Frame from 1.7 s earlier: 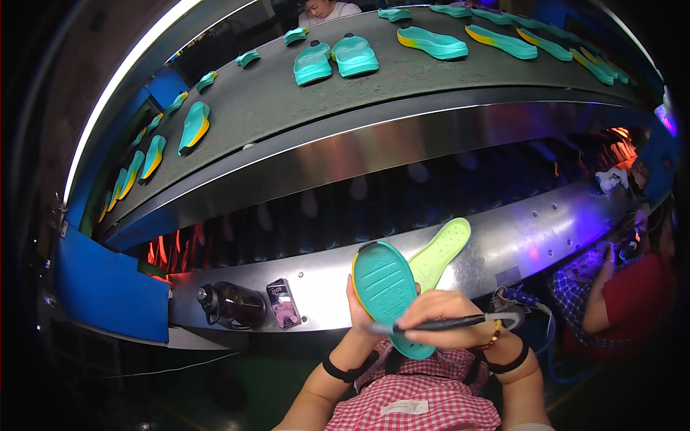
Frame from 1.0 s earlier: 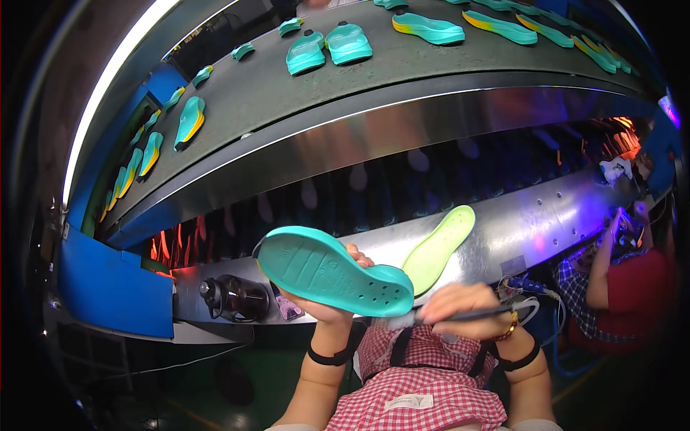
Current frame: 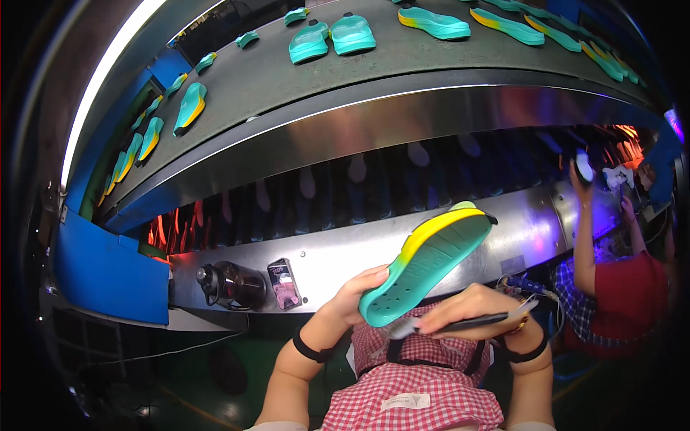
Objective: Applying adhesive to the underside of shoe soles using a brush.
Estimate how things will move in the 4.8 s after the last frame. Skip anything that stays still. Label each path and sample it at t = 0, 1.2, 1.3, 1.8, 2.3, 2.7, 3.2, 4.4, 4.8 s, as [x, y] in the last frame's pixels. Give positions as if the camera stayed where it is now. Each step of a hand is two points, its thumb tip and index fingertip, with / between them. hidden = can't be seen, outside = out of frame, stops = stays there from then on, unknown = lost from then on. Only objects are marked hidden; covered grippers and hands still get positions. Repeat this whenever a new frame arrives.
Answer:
black-handled glue brush: [453, 324] [446, 284] [431, 308] [439, 338] [440, 293] [454, 298] [469, 285] [495, 316] [501, 303]
teal and yellow shoe sole: [426, 266] [395, 283] [389, 275] [372, 266] [362, 245] [379, 240] [409, 219] [465, 265] [457, 275]
left hand: [381, 272]/[412, 268] [351, 253]/[404, 247] [343, 255]/[398, 246] [316, 250]/[374, 228] [312, 238]/[359, 212] [331, 235]/[377, 207] [370, 252]/[407, 227] [434, 259]/[453, 261] [437, 270]/[451, 269]
right hand: [441, 336]/[429, 328] [435, 295]/[430, 282] [424, 309]/[421, 300] [426, 342]/[420, 331] [426, 307]/[419, 292] [437, 314]/[426, 304] [457, 291]/[449, 279] [492, 321]/[473, 321] [507, 309]/[488, 308]

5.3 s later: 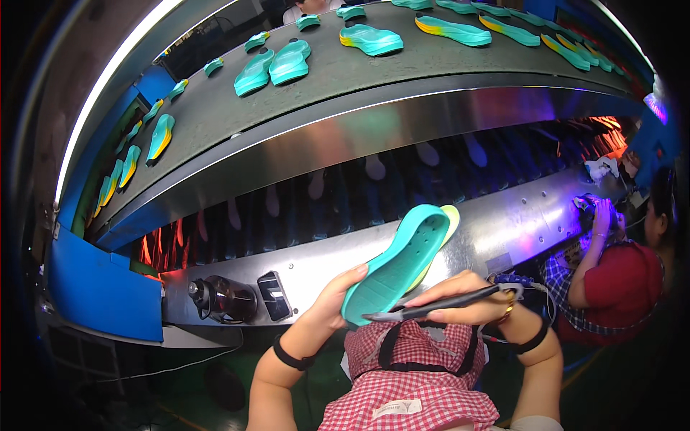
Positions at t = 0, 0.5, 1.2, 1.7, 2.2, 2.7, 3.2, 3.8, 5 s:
black-handled glue brush: [437, 305] [418, 297] [421, 269] [402, 288] [453, 273] [469, 261] [456, 260] [465, 258] [454, 249]
teal and yellow shoe sole: [396, 266] [391, 245] [388, 244] [380, 248] [379, 240] [200, 102] stops
teal and yellow shoe sole: [254, 73] [254, 73] [254, 73] [254, 73] [254, 73] [254, 73] [249, 75] [338, 41] [423, 271]
teal and yellow shoe sole: [289, 61] [289, 61] [289, 61] [289, 61] [289, 61] [289, 61] [289, 61] [387, 40] [400, 46]
teal and yellow shoe sole: [371, 40] [371, 40] [371, 40] [371, 40] [371, 40] [371, 40] [371, 40] [419, 31] [430, 37]
left hand: [369, 267]/[392, 263] [364, 252]/[387, 244] [367, 255]/[387, 248] [357, 255]/[380, 247] [352, 253]/[369, 242] [180, 126]/[215, 114] [288, 87]/[264, 77] [371, 61]/[367, 55] [379, 258]/[431, 247]
right hand: [429, 319]/[414, 307] [408, 299]/[405, 289] [414, 265]/[416, 252] [401, 296]/[398, 286] [458, 276]/[449, 269] [479, 259]/[470, 253] [460, 259]/[449, 251] [466, 260]/[456, 255] [448, 255]/[442, 247]

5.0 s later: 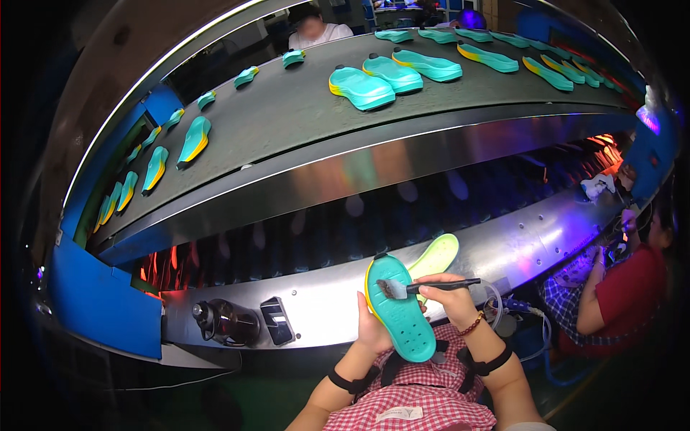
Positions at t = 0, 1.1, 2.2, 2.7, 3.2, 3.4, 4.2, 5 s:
black-handled glue brush: [429, 287] [435, 304] [433, 325] [455, 329] [466, 327] [463, 327] [444, 310] [442, 317]
teal and yellow shoe sole: [399, 307] [388, 305] [367, 263] [424, 293] [405, 310] [398, 300] [387, 301] [389, 264]
left hand: [357, 294]/[408, 284] [345, 287]/[390, 277] [343, 297]/[379, 272] [386, 300]/[412, 297] [371, 304]/[395, 302] [357, 302]/[383, 292] [336, 282]/[388, 264] [353, 288]/[390, 260]
right hand: [423, 292]/[418, 284] [421, 328]/[412, 317] [423, 336]/[415, 323] [446, 348]/[432, 340] [461, 335]/[448, 326] [459, 336]/[449, 326] [430, 326]/[426, 314] [439, 329]/[434, 316]

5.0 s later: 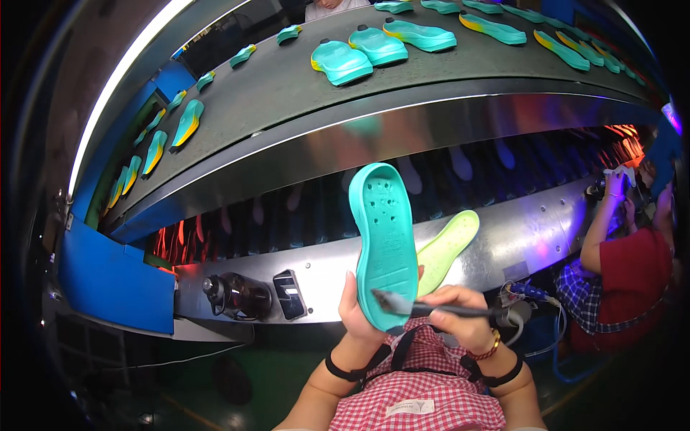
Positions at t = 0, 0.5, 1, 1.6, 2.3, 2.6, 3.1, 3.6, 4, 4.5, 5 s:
black-handled glue brush: [437, 309] [449, 302] [456, 324] [478, 311] [458, 300] [460, 301] [471, 256] [493, 269] [494, 271] [473, 280] [465, 265]
teal and yellow shoe sole: [384, 247] [386, 234] [428, 249] [436, 287] [432, 263] [430, 263] [428, 263] [223, 95] stops
teal and yellow shoe sole: [341, 62] [341, 62] [341, 62] [341, 62] [341, 62] [341, 62] [341, 62] [341, 62] [330, 56] [327, 148] [435, 286]
left hand: [344, 271]/[386, 242] [341, 261]/[385, 235] [372, 254]/[412, 244] [413, 281]/[428, 280] [395, 262]/[426, 263] [396, 262]/[424, 261] [404, 264]/[426, 259] [221, 144]/[254, 114] [349, 89]/[333, 81] [301, 212]/[316, 184] [387, 269]/[441, 263]
right hand: [432, 322]/[428, 307] [438, 323]/[430, 310] [448, 341]/[436, 329] [481, 318]/[458, 318] [455, 309]/[445, 298] [459, 305]/[453, 295] [464, 259]/[463, 246] [507, 271]/[496, 262] [492, 279]/[491, 263] [472, 294]/[469, 287] [460, 270]/[455, 259]

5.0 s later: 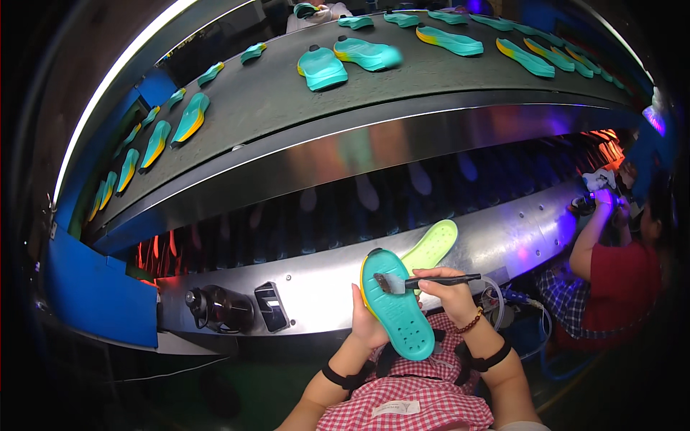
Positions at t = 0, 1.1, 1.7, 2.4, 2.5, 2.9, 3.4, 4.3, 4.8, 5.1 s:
black-handled glue brush: [428, 281] [426, 317] [437, 328] [445, 335] [453, 336] [455, 319] [465, 324] [428, 331] [441, 306] [436, 328]
teal and yellow shoe sole: [396, 304] [378, 290] [342, 276] [421, 275] [422, 281] [416, 299] [380, 285] [377, 281] [365, 264] [380, 250]
left hand: [350, 287]/[404, 279] [329, 277]/[384, 268] [284, 282]/[343, 251] [374, 288]/[403, 277] [380, 290]/[406, 282] [379, 293]/[402, 292] [301, 260]/[360, 262] [327, 269]/[377, 249] [308, 267]/[362, 237] [340, 276]/[378, 246]
right hand: [423, 287]/[417, 275] [418, 328]/[412, 318] [432, 334]/[423, 323] [436, 349]/[424, 340] [446, 348]/[432, 339] [454, 329]/[441, 324] [461, 337]/[454, 326] [416, 336]/[410, 325] [440, 321]/[432, 309] [431, 331]/[425, 319]

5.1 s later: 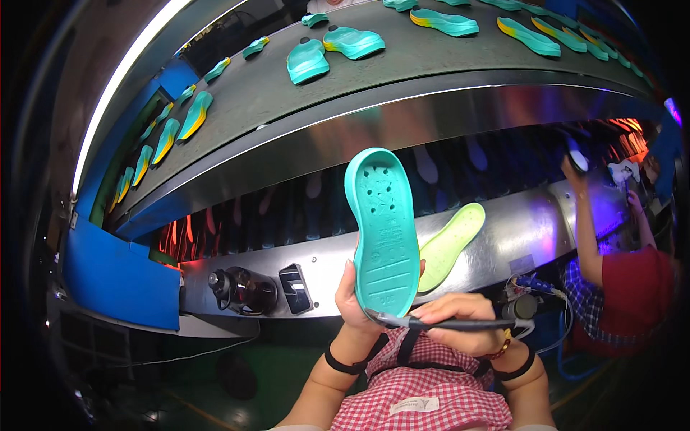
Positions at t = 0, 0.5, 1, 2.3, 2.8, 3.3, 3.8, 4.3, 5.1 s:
black-handled glue brush: [440, 323] [454, 312] [461, 326] [494, 229] [516, 265] [497, 261] [499, 261] [510, 246] [463, 300]
teal and yellow shoe sole: [383, 235] [397, 228] [442, 275] [427, 260] [307, 122] [230, 92] stops
teal and yellow shoe sole: [307, 60] [307, 60] [307, 60] [307, 60] [301, 60] [298, 59] [353, 59] [365, 205] [419, 256]
teal and yellow shoe sole: [353, 42] [353, 42] [353, 42] [353, 42] [353, 42] [353, 42] [400, 34] stops
left hand: [345, 260]/[387, 231] [347, 258]/[390, 231] [418, 271]/[436, 268] [407, 258]/[433, 258] [269, 135]/[318, 112] [307, 67]/[281, 67] [357, 76]/[342, 77] [328, 229]/[378, 209] [372, 250]/[418, 240]
right hand: [435, 327]/[429, 313] [441, 328]/[433, 318] [461, 335]/[444, 331] [484, 233]/[480, 225] [525, 273]/[516, 260] [503, 259]/[496, 253] [493, 267]/[491, 250] [509, 251]/[508, 237] [453, 303]/[449, 293]

